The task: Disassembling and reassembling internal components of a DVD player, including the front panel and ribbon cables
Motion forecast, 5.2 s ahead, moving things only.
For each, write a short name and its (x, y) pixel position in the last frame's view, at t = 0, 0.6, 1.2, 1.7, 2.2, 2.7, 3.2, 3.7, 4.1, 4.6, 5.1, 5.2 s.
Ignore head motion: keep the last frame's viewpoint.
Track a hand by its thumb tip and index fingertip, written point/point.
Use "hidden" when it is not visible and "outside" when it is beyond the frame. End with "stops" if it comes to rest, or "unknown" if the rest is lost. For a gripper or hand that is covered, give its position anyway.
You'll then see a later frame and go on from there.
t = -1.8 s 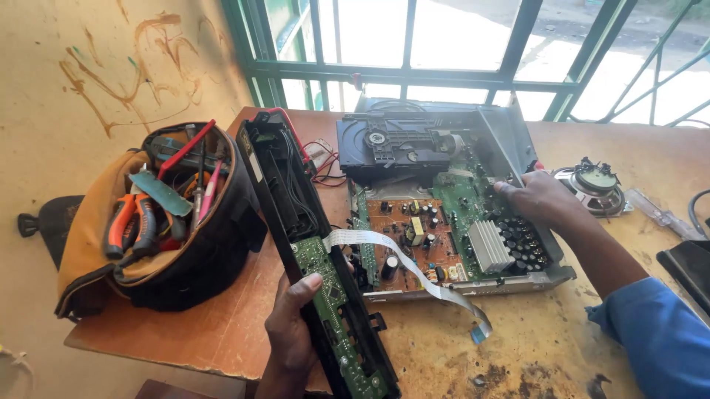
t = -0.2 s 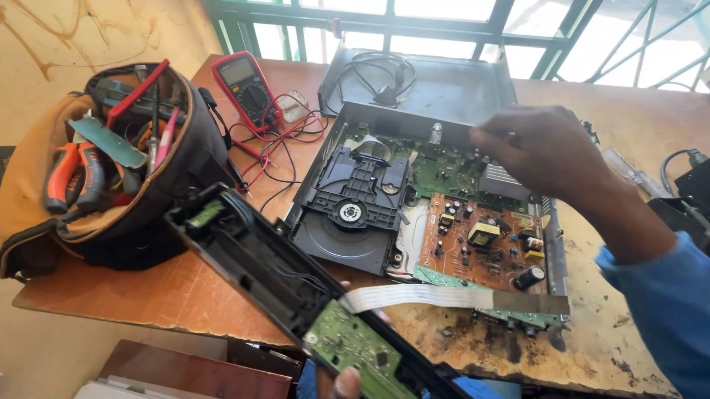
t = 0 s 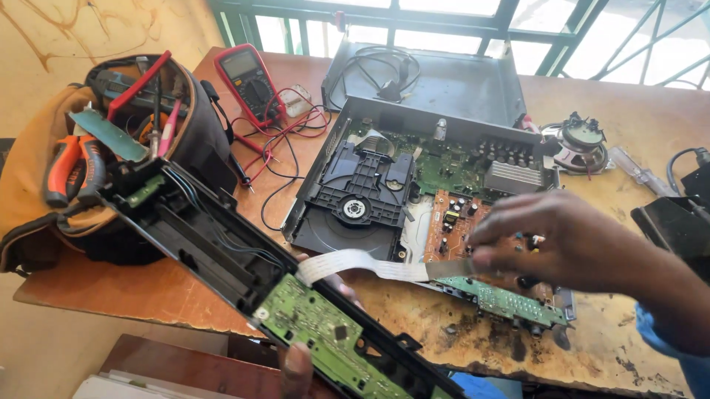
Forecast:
black front panel with ribbon cable: (283, 294) (237, 266) (274, 258) (286, 250) (294, 242) (294, 237) (299, 237) (292, 246) (319, 291) (373, 342) (422, 323) (415, 322)
small green circuit board with black bracket: (501, 301) (482, 297) (483, 296) (503, 304) (499, 300) (486, 290) (477, 286) (480, 289) (497, 287) stops
left hand: (298, 347)/(304, 272) (234, 305)/(274, 238) (285, 295)/(317, 241) (293, 287)/(323, 243) (301, 277)/(329, 236) (307, 273)/(335, 238) (313, 270)/(341, 240) (307, 278)/(330, 238) (351, 322)/(323, 277) (320, 337)/(283, 302) (290, 267)/(279, 250) (292, 265)/(280, 243)
right hand: (473, 242)/(462, 228) (491, 339)/(475, 302) (499, 345)/(478, 299) (541, 354)/(525, 298) (543, 331)/(528, 301) (497, 337)/(477, 277) (487, 322)/(467, 282) (496, 333)/(490, 293) (516, 384)/(497, 311) outside/(507, 366) outside/(549, 342) outside/(550, 337)

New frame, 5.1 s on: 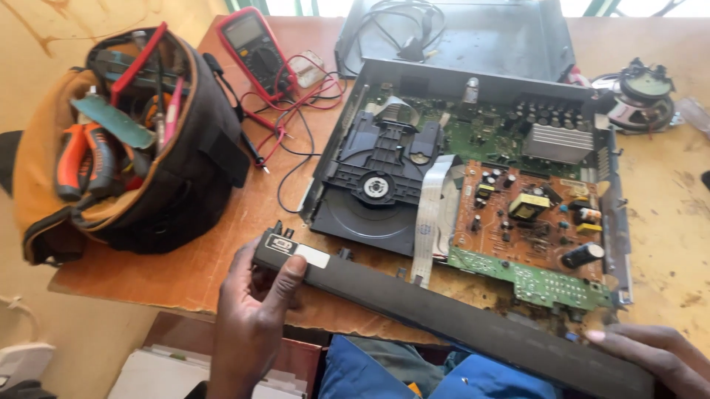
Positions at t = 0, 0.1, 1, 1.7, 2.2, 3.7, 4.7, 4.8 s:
black front panel with ribbon cable: (444, 316) (436, 315) (436, 282) (433, 282) (439, 281) (453, 277) (448, 285) (449, 288)
left hand: (297, 261)/(287, 241) (300, 259)/(287, 234) (322, 272)/(293, 225) (329, 275)/(298, 201) (334, 273)/(304, 201) (348, 271)/(296, 189) (480, 312)/(481, 270) (477, 309)/(480, 271)
right hand: (602, 396)/(590, 334) outside/(592, 331) (601, 355)/(646, 314) (596, 363)/(637, 303) (602, 364)/(627, 287) (582, 274)/(555, 244) (517, 263)/(512, 269) (514, 260)/(512, 270)

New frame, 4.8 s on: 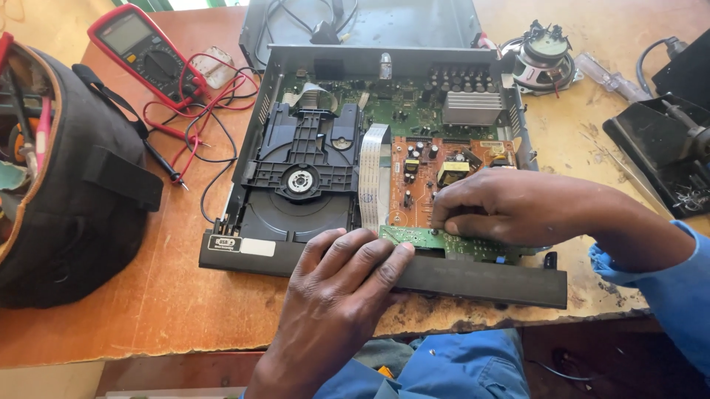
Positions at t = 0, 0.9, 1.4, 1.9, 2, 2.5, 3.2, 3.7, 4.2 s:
black front panel with ribbon cable: (383, 272) (387, 302) (391, 302) (383, 315) (384, 300) (388, 297) (385, 289) (384, 286) (368, 284)
small green circuit board with black bracket: (457, 244) (468, 263) (466, 257) (457, 239) (460, 237) (466, 248) (471, 271) (468, 271) (460, 262)
left hand: (411, 287)/(408, 250) (410, 324)/(411, 290) (418, 303)/(421, 297) (445, 317)/(441, 322) (443, 319)/(439, 320) (425, 316)/(427, 317) (423, 316)/(425, 313) (416, 306)/(421, 306) (409, 298)/(409, 293)
right hand: (445, 230)/(446, 240) (460, 258)/(440, 245) (462, 244)/(447, 241) (468, 224)/(450, 228) (473, 225)/(455, 229) (477, 242)/(463, 243) (484, 277)/(451, 247) (492, 297)/(453, 231) (483, 274)/(443, 225)

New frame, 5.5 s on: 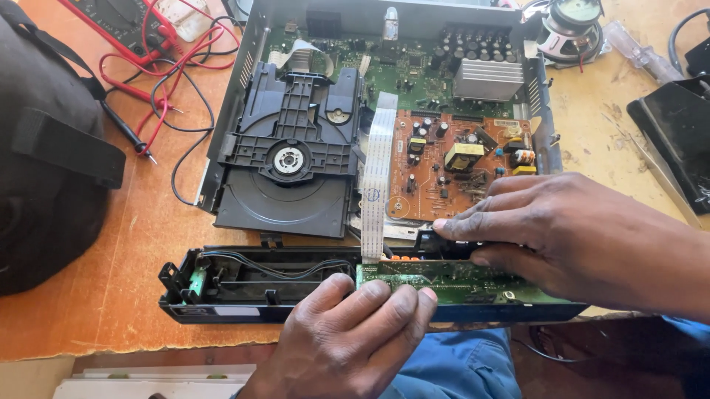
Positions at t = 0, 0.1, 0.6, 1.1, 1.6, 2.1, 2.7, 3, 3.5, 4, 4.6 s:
black front panel with ribbon cable: (372, 288) (373, 293) (371, 294) (374, 288) (375, 269) (371, 262) (381, 270) (379, 272) (377, 275) (377, 279) (384, 275)
small green circuit board with black bracket: (460, 266) (462, 268) (479, 269) (472, 262) (473, 251) (470, 240) (486, 247) (490, 247) (493, 250) (494, 248) (503, 233)
left hand: (432, 302)/(427, 297) (437, 319)/(427, 292) (429, 285)/(444, 260) (426, 284)/(441, 248) (413, 298)/(438, 241) (429, 306)/(431, 253) (422, 303)/(440, 246) (435, 312)/(440, 245) (424, 310)/(453, 236) (435, 293)/(446, 237) (463, 252)/(456, 221)
right hand: (474, 262)/(439, 233) (471, 261)/(434, 231) (491, 264)/(474, 256) (497, 336)/(504, 254) (499, 316)/(506, 249) (497, 313)/(504, 232) (537, 324)/(568, 231) (542, 323)/(571, 239) (546, 320)/(571, 243) (549, 329)/(570, 241) (543, 335)/(572, 248)

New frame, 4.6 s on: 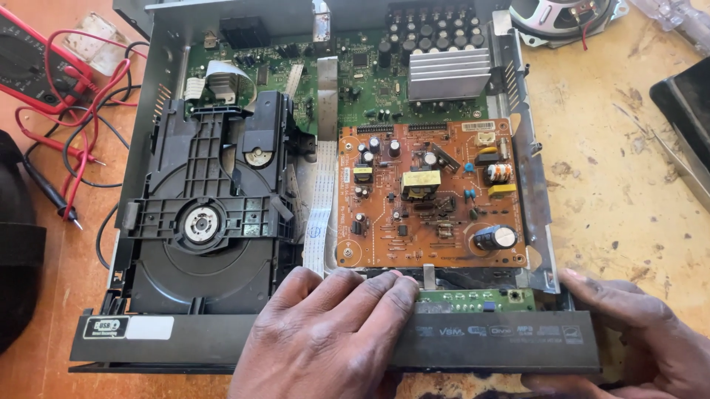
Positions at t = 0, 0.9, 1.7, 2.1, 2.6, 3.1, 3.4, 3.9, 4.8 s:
black front panel with ribbon cable: (333, 341) (332, 349) (326, 353) (321, 344) (326, 340) (331, 344) (327, 357) (330, 363) (359, 341)
small green circuit board with black bracket: (464, 297) (469, 307) (463, 308) (459, 299) (470, 304) (483, 311) (472, 330) (467, 327) (460, 310)
left hand: (410, 328)/(406, 279) (402, 294)/(408, 282) (406, 291)/(402, 285) (396, 396)/(400, 313) outside/(380, 333) outside/(403, 338) outside/(416, 338) outside/(416, 311) (417, 342)/(410, 289)
right hand: (540, 387)/(574, 278) (542, 383)/(523, 289) (507, 343)/(491, 276) (539, 387)/(509, 294) (574, 365)/(529, 304) outside/(526, 293) outside/(547, 347) outside/(564, 318) (571, 396)/(564, 302)

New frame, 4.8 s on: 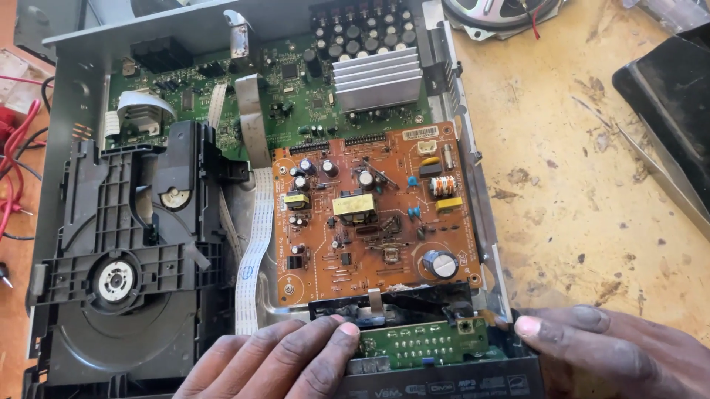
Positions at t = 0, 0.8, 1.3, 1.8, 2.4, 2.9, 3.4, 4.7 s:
open DVD player chassis: (261, 199) (254, 188) (246, 192) (251, 198) (256, 174) (213, 203) (194, 143) (120, 14)
black front panel with ribbon cable: (300, 386) (263, 398) (261, 375) (267, 372) (311, 307) (231, 396) hidden hidden
small green circuit board with black bracket: (408, 338) (411, 336) (399, 358) (385, 355) hidden hidden hidden hidden
left hand: (361, 381)/(354, 320) outside/(351, 338) outside/(320, 392) outside/(312, 396) outside outside unknown
right hand: outside/(521, 317) (558, 337)/(504, 290) (527, 391)/(467, 330) outside/(461, 330) (464, 355)/(456, 271) (469, 389)/(480, 318) unknown

